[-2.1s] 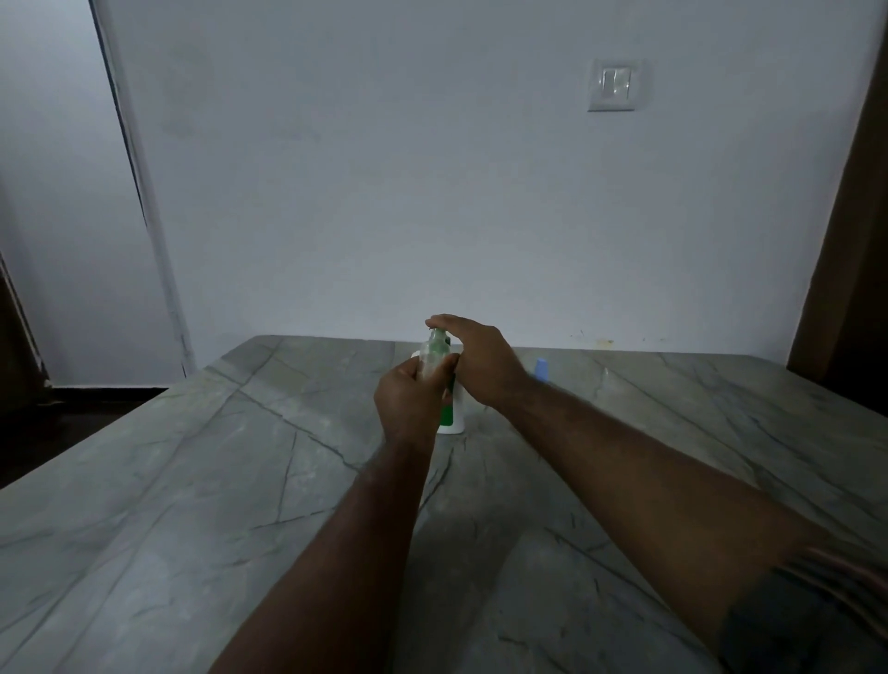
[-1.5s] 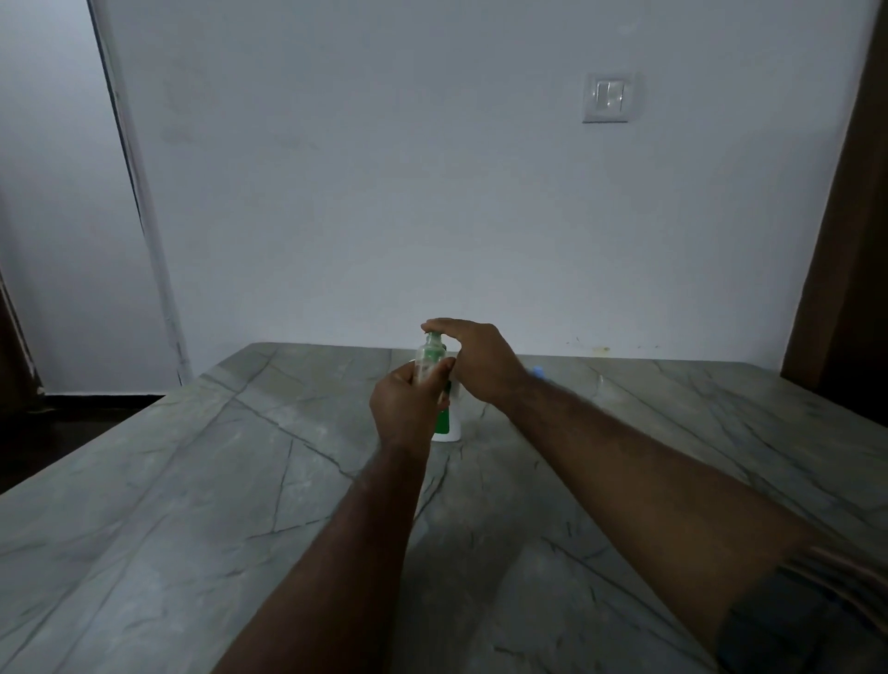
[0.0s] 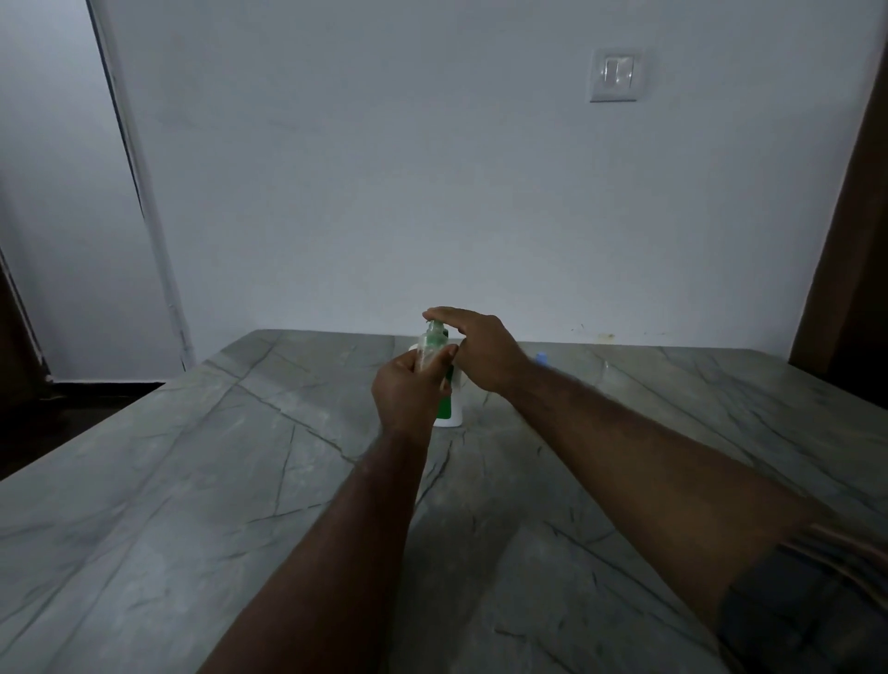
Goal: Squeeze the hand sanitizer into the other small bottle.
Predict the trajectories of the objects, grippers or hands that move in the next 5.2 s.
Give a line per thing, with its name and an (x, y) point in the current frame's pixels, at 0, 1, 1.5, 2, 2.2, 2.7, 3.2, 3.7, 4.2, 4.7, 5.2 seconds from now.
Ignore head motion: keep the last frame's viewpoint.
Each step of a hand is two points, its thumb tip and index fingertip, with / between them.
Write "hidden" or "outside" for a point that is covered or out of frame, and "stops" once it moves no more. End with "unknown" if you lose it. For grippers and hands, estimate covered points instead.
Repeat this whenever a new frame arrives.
right hand: (458, 351)/(432, 317) (455, 348)/(431, 314) (458, 350)/(433, 316) (458, 347)/(430, 309) (459, 341)/(429, 309) (455, 322)/(433, 303) (452, 314)/(432, 303) (449, 311)/(430, 304) (451, 319)/(428, 302) (457, 333)/(434, 308) (453, 334)/(434, 310)

